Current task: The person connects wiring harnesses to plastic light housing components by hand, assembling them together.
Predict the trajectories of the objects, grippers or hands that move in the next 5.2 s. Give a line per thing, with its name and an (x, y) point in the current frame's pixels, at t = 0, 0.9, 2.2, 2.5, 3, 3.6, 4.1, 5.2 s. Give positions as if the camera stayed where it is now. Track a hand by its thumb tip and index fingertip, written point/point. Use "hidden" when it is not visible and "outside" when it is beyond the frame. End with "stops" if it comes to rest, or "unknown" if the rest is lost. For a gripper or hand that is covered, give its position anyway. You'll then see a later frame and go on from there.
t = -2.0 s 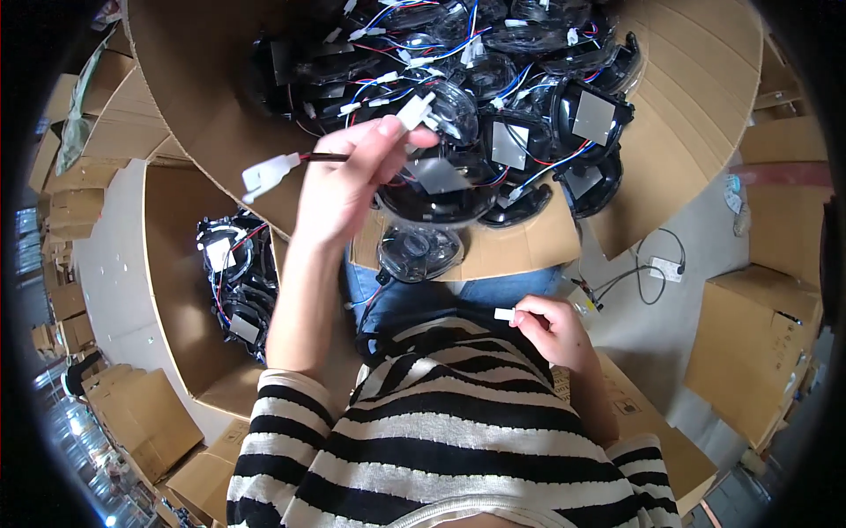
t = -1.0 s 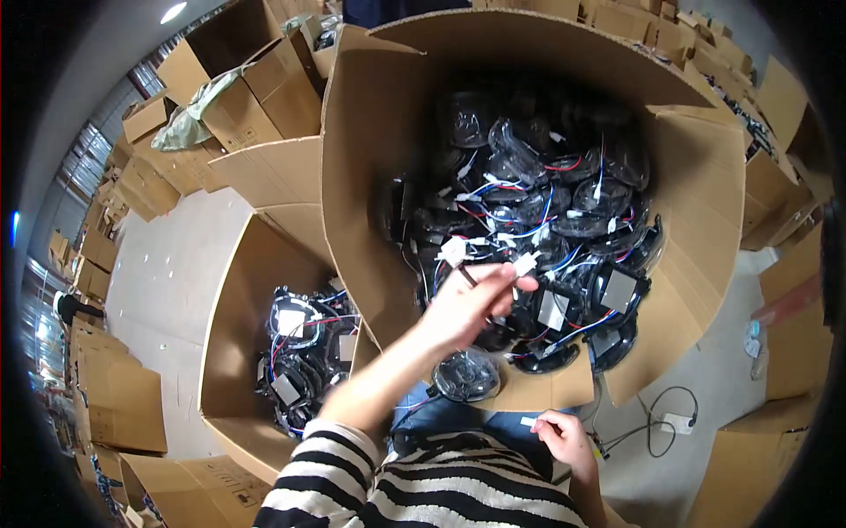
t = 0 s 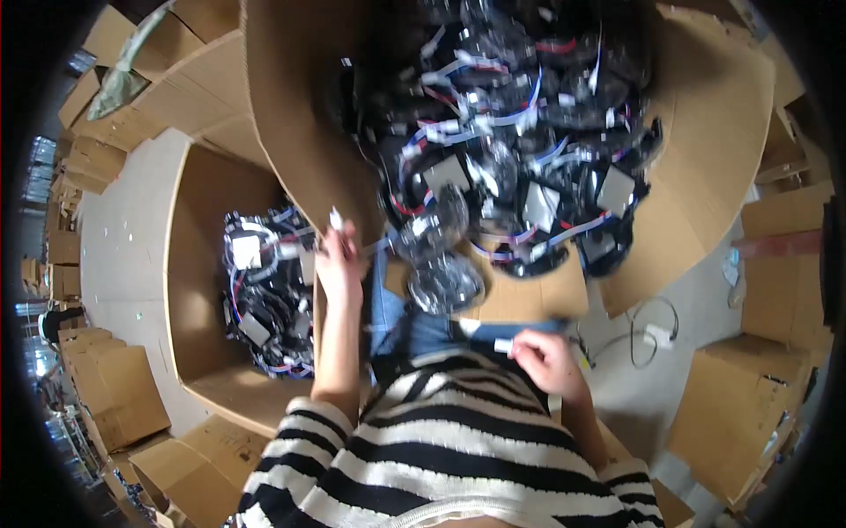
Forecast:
black light housing with wires: (432, 227) (459, 263) (469, 255) (465, 257) (463, 263) (461, 264) (464, 259) (460, 250)
small white test connector: (504, 346) hidden hidden (462, 336) (462, 324) (471, 315) (499, 319) (507, 305)
left hand: (332, 229)/(351, 228) (331, 233)/(350, 230) (382, 249)/(400, 254) (406, 261)/(415, 277) (435, 308)/(437, 325) (452, 303)/(444, 321) (451, 276)/(471, 262) (466, 299)/(497, 276)
right hand: (516, 351)/(515, 354) (476, 340)/(475, 345) (480, 339)/(480, 339) (482, 345)/(480, 347) (476, 327)/(473, 332) (482, 318)/(484, 316) (513, 322)/(515, 326) (524, 311)/(526, 312)

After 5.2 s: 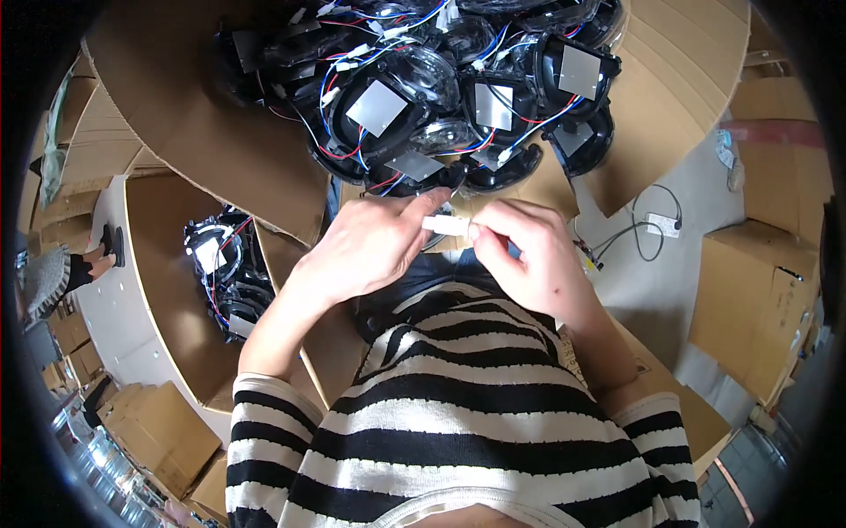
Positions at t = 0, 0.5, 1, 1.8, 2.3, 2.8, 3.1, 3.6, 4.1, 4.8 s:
black light housing with wires: (414, 173) (267, 272) (234, 225) (218, 247) stops
black light housing with wires: (375, 110) (375, 110) (375, 110) (390, 120) (399, 194) (405, 190) (410, 170) (442, 167) stops
small white test connector: (457, 227) (535, 247) (520, 237) (506, 231) (511, 234) (486, 256) (474, 263) (506, 231) (505, 198) (554, 259)
left hand: (413, 231)/(443, 193) (67, 360)/(67, 304) (263, 231)/(247, 226) (381, 155)/(375, 146) (402, 191)/(438, 145) (414, 161)/(411, 152) (445, 155)/(453, 166) (449, 222)/(489, 180) (469, 217)/(491, 149) (450, 221)/(473, 198)
right hand: (481, 230)/(485, 230) (545, 248)/(543, 260) (528, 237)/(525, 250) (521, 231)/(522, 246) (525, 235)/(526, 250) (503, 257)/(503, 266) (491, 266)/(494, 269) (521, 238)/(518, 243) (530, 206)/(533, 213) (571, 258)/(572, 264)

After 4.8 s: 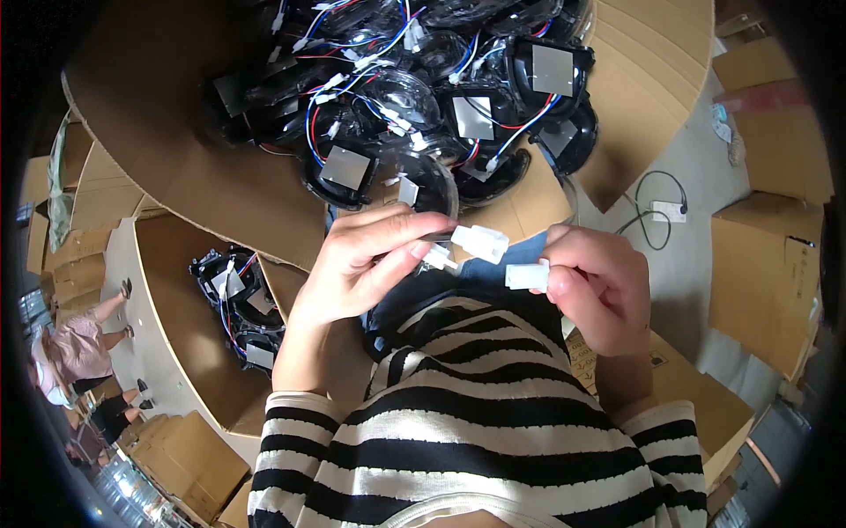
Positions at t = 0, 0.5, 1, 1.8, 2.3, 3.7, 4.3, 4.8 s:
black light housing with wires: (412, 189) (401, 183) (372, 204) (238, 298) stops
black light housing with wires: (410, 243) (410, 243) (410, 243) (410, 243) (410, 243) (412, 225) stops
small white test connector: (526, 276) (523, 231) (546, 227) (469, 304) (463, 293) (444, 286) (445, 291) (477, 272)
left hand: (425, 246)/(444, 222) (422, 227)/(442, 206) (308, 228)/(312, 196) (373, 301)/(348, 288) (367, 304)/(370, 289) (415, 300)/(425, 305) (419, 300)/(420, 314) (417, 281)/(434, 271)
right hand: (544, 273)/(546, 279) (554, 235)/(555, 246) (566, 235)/(566, 245) (487, 306)/(488, 308) (476, 297)/(476, 296) (460, 286)/(463, 292) (463, 296)/(466, 293) (493, 275)/(488, 279)

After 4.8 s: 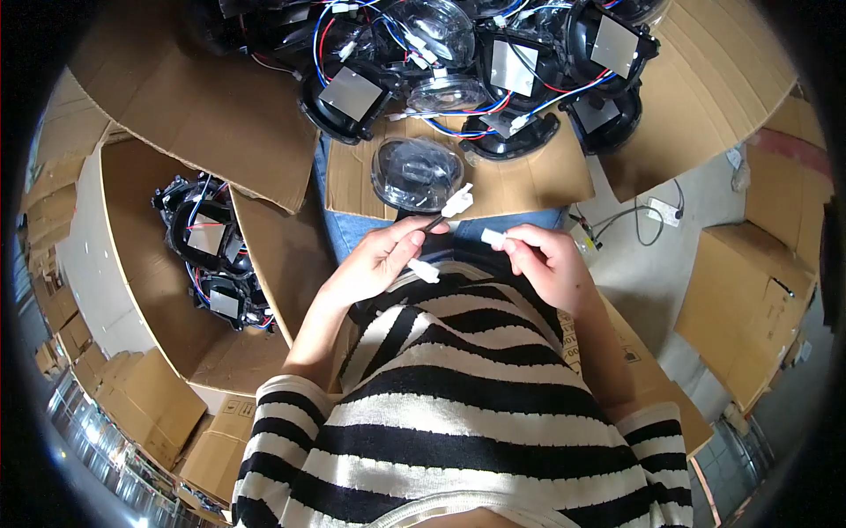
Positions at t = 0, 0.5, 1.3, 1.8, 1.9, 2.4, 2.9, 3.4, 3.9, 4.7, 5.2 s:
black light housing with wires: (418, 174) (417, 166) (301, 245) (218, 258) (219, 273) stops
black light housing with wires: (348, 98) (348, 98) (348, 98) (348, 98) (348, 98) (362, 94) (444, 157) (451, 164) (457, 163) stops
small white test connector: (493, 239) (488, 260) (519, 249) (504, 245) (500, 244) (491, 258) (522, 276) (539, 292) (519, 285) (526, 270) (528, 267)
left hand: (422, 239)/(441, 229) (415, 251)/(430, 242) (114, 336)/(98, 298) (207, 198)/(190, 183) (297, 116)/(282, 100) (388, 80)/(389, 80) (469, 250)/(485, 232) (470, 277)/(477, 273) (473, 259)/(488, 249) (481, 260)/(493, 250) (479, 263)/(492, 248)
right hand: (511, 246)/(503, 249) (509, 263)/(502, 268) (535, 253)/(533, 259) (519, 248)/(519, 253) (517, 250)/(516, 253) (509, 263)/(509, 265) (539, 280)/(538, 281) (554, 294)/(553, 295) (534, 289)/(532, 289) (540, 274)/(537, 277) (544, 272)/(540, 273)

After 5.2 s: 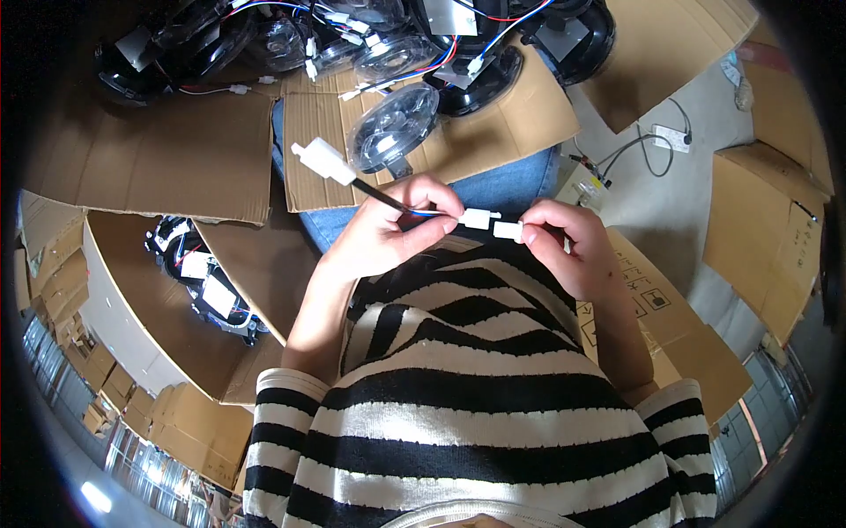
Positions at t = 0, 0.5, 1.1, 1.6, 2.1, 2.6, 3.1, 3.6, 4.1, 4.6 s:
black light housing with wires: (394, 128) (398, 128) (400, 128) (403, 131) (396, 134) (390, 117) (406, 128) (384, 126) (171, 320) (203, 296)
small white test connector: (508, 231) (509, 227) (505, 225) (507, 219) (515, 215) (544, 246) (533, 270) (554, 252) (522, 259) (520, 253)
left hand: (447, 238)/(458, 218) (455, 232)/(463, 213) (454, 216)/(462, 214) (460, 215)/(467, 218) (473, 213)/(479, 220) (477, 251)/(493, 230) (471, 276)/(475, 282) (394, 275)/(406, 272) (106, 400)/(102, 389) (373, 109)/(385, 114)
right hand: (526, 233)/(523, 235) (526, 231)/(523, 233) (525, 227)/(525, 229) (528, 226)/(530, 226) (538, 216)/(539, 214) (568, 248)/(562, 240) (555, 268)/(560, 266) (569, 255)/(571, 253) (542, 258)/(544, 257) (538, 254)/(543, 251)

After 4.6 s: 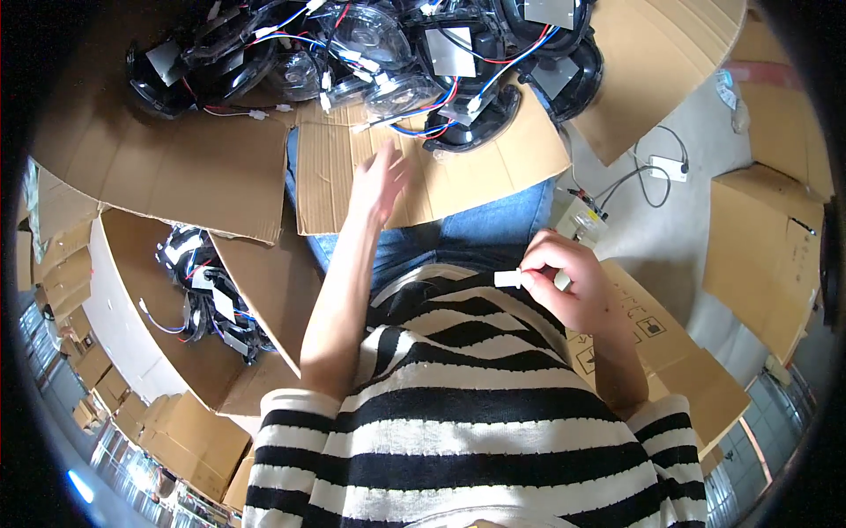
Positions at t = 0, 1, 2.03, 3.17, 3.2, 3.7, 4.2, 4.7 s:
black light housing with wires: (473, 117) (376, 175) (371, 192) (374, 184) (372, 182) (370, 183) (369, 181) (196, 347)
small white test connector: (508, 279) (493, 274) (411, 272) (417, 284) (415, 287) (431, 284) (430, 279) (474, 270)
left hand: (380, 143)/(392, 148) (341, 211)/(367, 200) (383, 266)/(384, 217) (405, 298)/(410, 282) (409, 298)/(414, 282) (393, 295)/(405, 291) (402, 294)/(411, 293) (96, 431)/(87, 423)
right hand: (524, 279)/(529, 276) (512, 272)/(515, 272) (431, 267)/(436, 262) (437, 282)/(437, 273) (435, 285)/(435, 275) (453, 278)/(456, 278) (451, 278)/(459, 273) (495, 271)/(493, 267)

